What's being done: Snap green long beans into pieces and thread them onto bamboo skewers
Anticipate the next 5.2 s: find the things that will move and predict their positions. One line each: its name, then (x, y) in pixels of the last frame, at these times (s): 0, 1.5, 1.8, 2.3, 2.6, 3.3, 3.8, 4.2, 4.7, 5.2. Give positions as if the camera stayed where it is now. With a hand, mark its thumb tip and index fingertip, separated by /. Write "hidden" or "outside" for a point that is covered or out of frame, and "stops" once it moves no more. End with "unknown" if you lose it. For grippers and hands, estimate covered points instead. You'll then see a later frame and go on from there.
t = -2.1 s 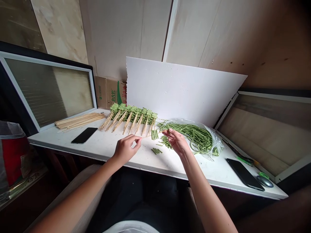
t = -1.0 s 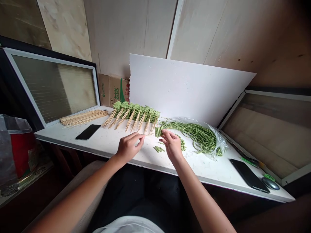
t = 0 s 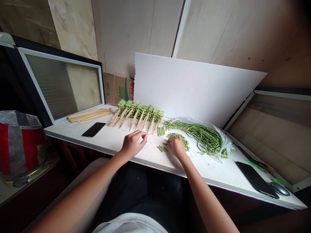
short green bean piece: (166, 144) (176, 131) (176, 130) (176, 131) (175, 131) (171, 133) (167, 132) hidden hidden hidden
short green bean piece: hidden hidden hidden hidden hidden hidden (166, 148) (165, 148) (170, 134) (172, 132)
right hand: (168, 142)/(167, 143) (179, 129)/(175, 130) (179, 129)/(175, 129) (178, 130)/(175, 130) (177, 131)/(174, 133) (173, 132)/(171, 133) (169, 134)/(167, 136) (164, 149)/(166, 149) (172, 133)/(171, 135) (174, 129)/(171, 130)

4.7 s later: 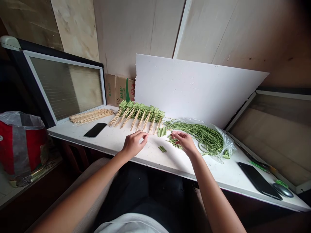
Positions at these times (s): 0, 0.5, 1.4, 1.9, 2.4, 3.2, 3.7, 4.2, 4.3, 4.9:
short green bean piece: hidden hidden hidden hidden (164, 149) (164, 148) (175, 132) stops
right hand: (173, 133)/(172, 135) (176, 130)/(172, 131) (176, 129)/(173, 131) (174, 129)/(172, 131) (171, 130)/(167, 130) (163, 147)/(164, 146) (176, 130)/(174, 131) stops

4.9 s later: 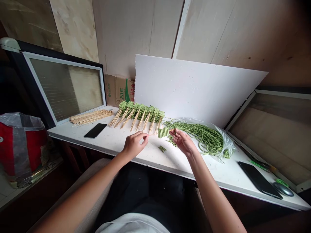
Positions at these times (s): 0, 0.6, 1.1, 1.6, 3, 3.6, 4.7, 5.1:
short green bean piece: (175, 131) (172, 131) (172, 131) (172, 131) (171, 132) (169, 133) stops
right hand: (176, 130)/(174, 130) (173, 130)/(171, 131) (173, 130)/(171, 131) (174, 130)/(172, 130) (172, 131)/(170, 132) (170, 133)/(170, 136) (170, 133)/(169, 135) (170, 133)/(168, 134)

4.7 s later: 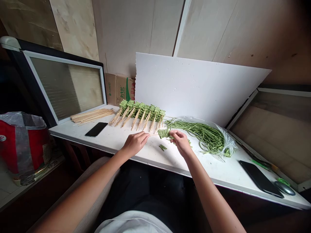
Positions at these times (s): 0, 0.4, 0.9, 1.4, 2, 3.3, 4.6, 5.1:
short green bean piece: (164, 147) (164, 147) (164, 147) (167, 136) (174, 131) (174, 132) (173, 132) (171, 133)
right hand: (170, 132)/(170, 133) (170, 132)/(168, 133) (165, 147)/(164, 148) (167, 138)/(167, 139) (176, 128)/(173, 130) (175, 130)/(173, 132) (174, 130)/(173, 131) (171, 133)/(171, 134)

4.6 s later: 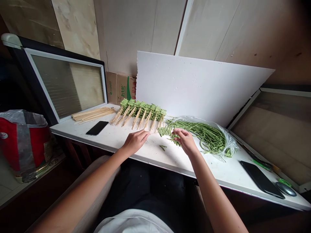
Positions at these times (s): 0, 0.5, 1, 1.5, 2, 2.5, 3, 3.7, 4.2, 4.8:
short green bean piece: (164, 146) (164, 146) (164, 146) (168, 135) (174, 131) (174, 131) (174, 131) (171, 130) hidden hidden
short green bean piece: (162, 148) (162, 148) (162, 148) (162, 148) (162, 148) (162, 148) (162, 148) (162, 148) (162, 147) (176, 130)
right hand: (175, 130)/(174, 131) (173, 132)/(172, 134) (166, 140)/(166, 139) (167, 137)/(168, 138) (177, 129)/(173, 130) (176, 129)/(173, 130) (176, 129)/(174, 131) (176, 129)/(171, 130) (162, 147)/(164, 149) (177, 128)/(175, 131)

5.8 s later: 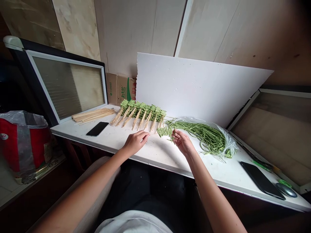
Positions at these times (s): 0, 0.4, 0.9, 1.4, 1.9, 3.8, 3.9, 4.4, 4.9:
bamboo skewer with bean pieces: (159, 133) (160, 133) (160, 134) (160, 134) (161, 134) hidden hidden (128, 103) (128, 104)
right hand: (175, 130)/(173, 132) (176, 131)/(175, 133) (175, 132)/(174, 134) (174, 132)/(173, 134) (175, 131)/(172, 133) (173, 153)/(173, 146) (174, 153)/(173, 147) (173, 154)/(171, 152) (173, 155)/(170, 153)

